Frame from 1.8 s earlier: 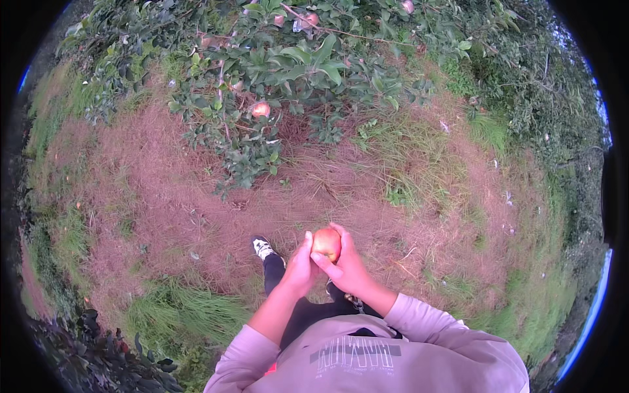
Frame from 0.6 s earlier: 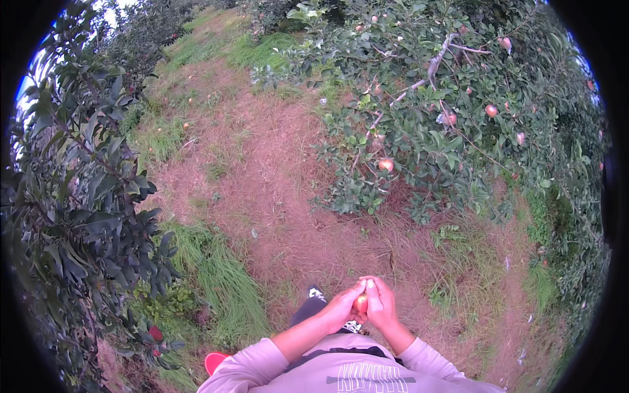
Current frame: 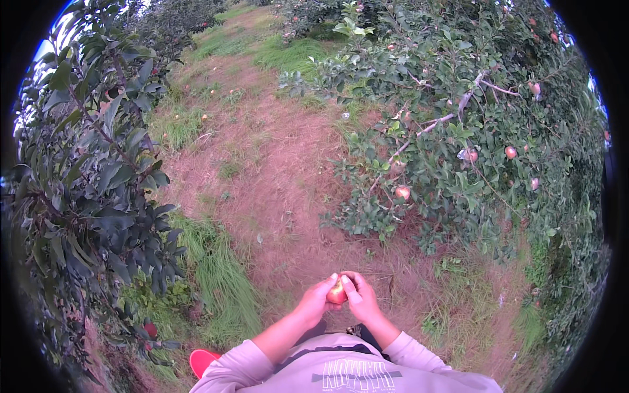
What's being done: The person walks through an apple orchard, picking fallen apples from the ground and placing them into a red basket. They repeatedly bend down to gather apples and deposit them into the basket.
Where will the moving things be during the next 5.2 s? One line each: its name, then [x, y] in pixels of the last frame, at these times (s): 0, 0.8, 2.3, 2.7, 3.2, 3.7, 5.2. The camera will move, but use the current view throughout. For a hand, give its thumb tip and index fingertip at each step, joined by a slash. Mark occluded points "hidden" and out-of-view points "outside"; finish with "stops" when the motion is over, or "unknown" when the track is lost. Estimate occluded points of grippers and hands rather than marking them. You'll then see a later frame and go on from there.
red plastic basket: [203, 363] [203, 363] [203, 363] [203, 363] [203, 363] [213, 379] [284, 381]
red-yellow apple: [337, 291] [318, 353] outside [248, 386] [257, 377] stops
left hand: [332, 276]/[342, 282] [309, 357]/[313, 350] outside outside outside outside outside/[291, 390]
right hand: [344, 280]/[341, 275] [319, 359]/[319, 345] outside outside/[238, 386] [251, 382]/[248, 374] [217, 378]/[214, 372] [258, 382]/[269, 383]

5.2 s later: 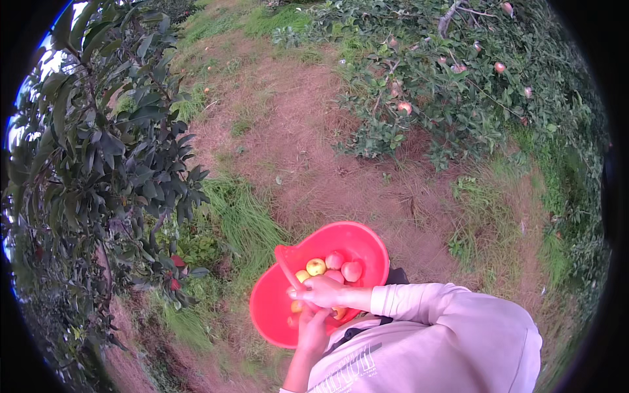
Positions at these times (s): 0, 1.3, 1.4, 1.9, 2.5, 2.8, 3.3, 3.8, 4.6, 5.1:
red plastic basket: [318, 285] [303, 103] [282, 92] [261, 80] [250, 61] [237, 61] [220, 64] [221, 70] [239, 83] [242, 82]
left hand: [329, 306]/[327, 299] [290, 86]/[291, 88] [277, 75]/[278, 77] [252, 61]/[254, 62] [243, 43]/[244, 46] [233, 42]/[234, 49] [217, 43]/[219, 49] [214, 53]/[215, 58] [232, 64]/[234, 70] [215, 80]/[216, 83]
right hand: [292, 293]/[304, 297] [283, 83]/[286, 87] [270, 71]/[271, 74] [245, 59]/[247, 64] [234, 46]/[237, 49] [223, 44]/[224, 46] [208, 47]/[211, 49] [204, 56]/[210, 61] [227, 72]/[232, 71] [218, 74]/[218, 74]

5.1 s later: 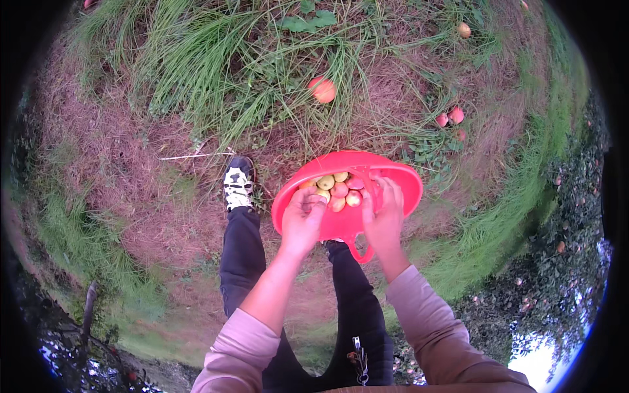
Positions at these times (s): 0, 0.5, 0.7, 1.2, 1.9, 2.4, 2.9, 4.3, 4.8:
orange-red streaked apple: [322, 90] [325, 88] [334, 96] [355, 154] [314, 173] [318, 220] [306, 190] stops
left hand: [325, 203]/[319, 192] [338, 204]/[331, 198] [333, 200]/[328, 194] [310, 176]/[303, 163] [324, 182]/[300, 152] [268, 174]/[272, 170] [307, 184]/[305, 181] [390, 161]/[391, 156] [449, 113]/[456, 106]
right hand: [367, 193]/[376, 179] [323, 100]/[337, 84] [328, 107]/[345, 85] [374, 136]/[339, 140] [317, 160]/[308, 157] [315, 211]/[320, 214] [299, 188]/[306, 186] [424, 202]/[421, 196] [451, 197]/[446, 190]

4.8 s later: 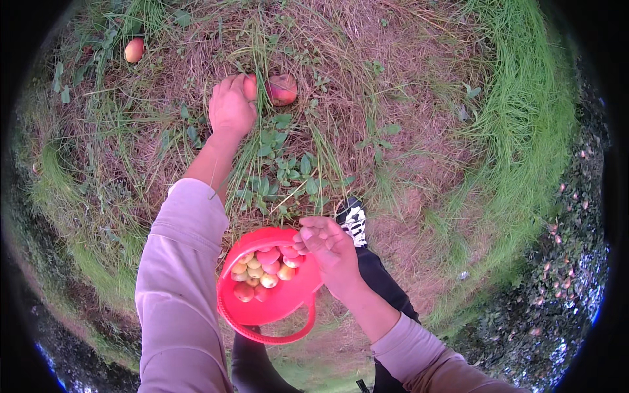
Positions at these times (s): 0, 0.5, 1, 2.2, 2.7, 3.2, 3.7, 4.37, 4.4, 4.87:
large red apple: [246, 87] [187, 130] [144, 181] [285, 241] [278, 245] stops
red and yellow-green apple: [242, 122] [242, 122] [242, 122] [242, 122] [242, 122] [235, 119] [183, 230] [276, 288] [278, 287] [310, 258]
left hand: [244, 96]/[241, 76] [166, 139]/[188, 118] [160, 185]/[134, 174] [294, 251]/[270, 236] [229, 130]/[229, 122] [239, 117]/[223, 108] [170, 257]/[175, 192] [259, 290]/[272, 280] [264, 293]/[275, 283] [297, 347]/[300, 336]
right hand: [306, 233]/[302, 223] [303, 229]/[298, 221] [290, 237]/[286, 223] [298, 237]/[300, 229] [313, 224]/[312, 215] [312, 227]/[309, 216] [298, 235]/[295, 227] [268, 308]/[269, 275] [272, 305]/[275, 274] [299, 263]/[316, 249]

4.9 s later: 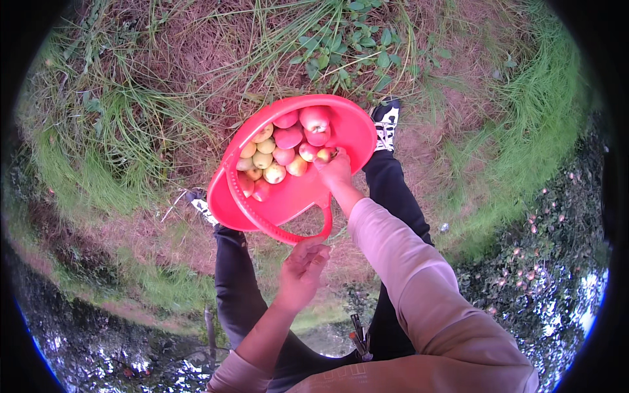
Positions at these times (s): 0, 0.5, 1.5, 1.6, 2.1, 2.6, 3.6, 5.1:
red and pale yellow apple: hidden hidden hidden hidden hidden outside [443, 129] [332, 134]
left hand: [323, 252]/[323, 239] [337, 260]/[330, 246] [417, 276]/[411, 262] [423, 224]/[411, 203] outside outside [420, 140]/[414, 119] [423, 280]/[427, 266]
right hand: [315, 158]/[335, 148] [323, 164]/[330, 143] [464, 165]/[447, 144] [478, 101]/[457, 88] outside outside [444, 141]/[419, 120] [480, 129]/[474, 103]

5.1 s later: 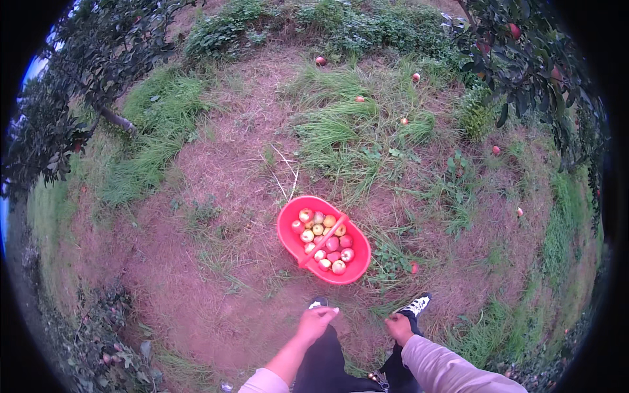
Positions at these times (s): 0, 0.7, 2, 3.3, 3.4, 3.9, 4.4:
left hand: [334, 312]/[336, 313] [284, 332]/[284, 330] [194, 319]/[197, 317] [165, 188]/[167, 190] [168, 182]/[171, 184] [201, 118]/[203, 120] [274, 114]/[277, 118]
right hand: [384, 322]/[389, 318] [430, 307]/[430, 303] [371, 276]/[371, 278] [302, 190]/[308, 194] [298, 224]/[300, 229] [248, 222]/[253, 230] [259, 197]/[261, 203]

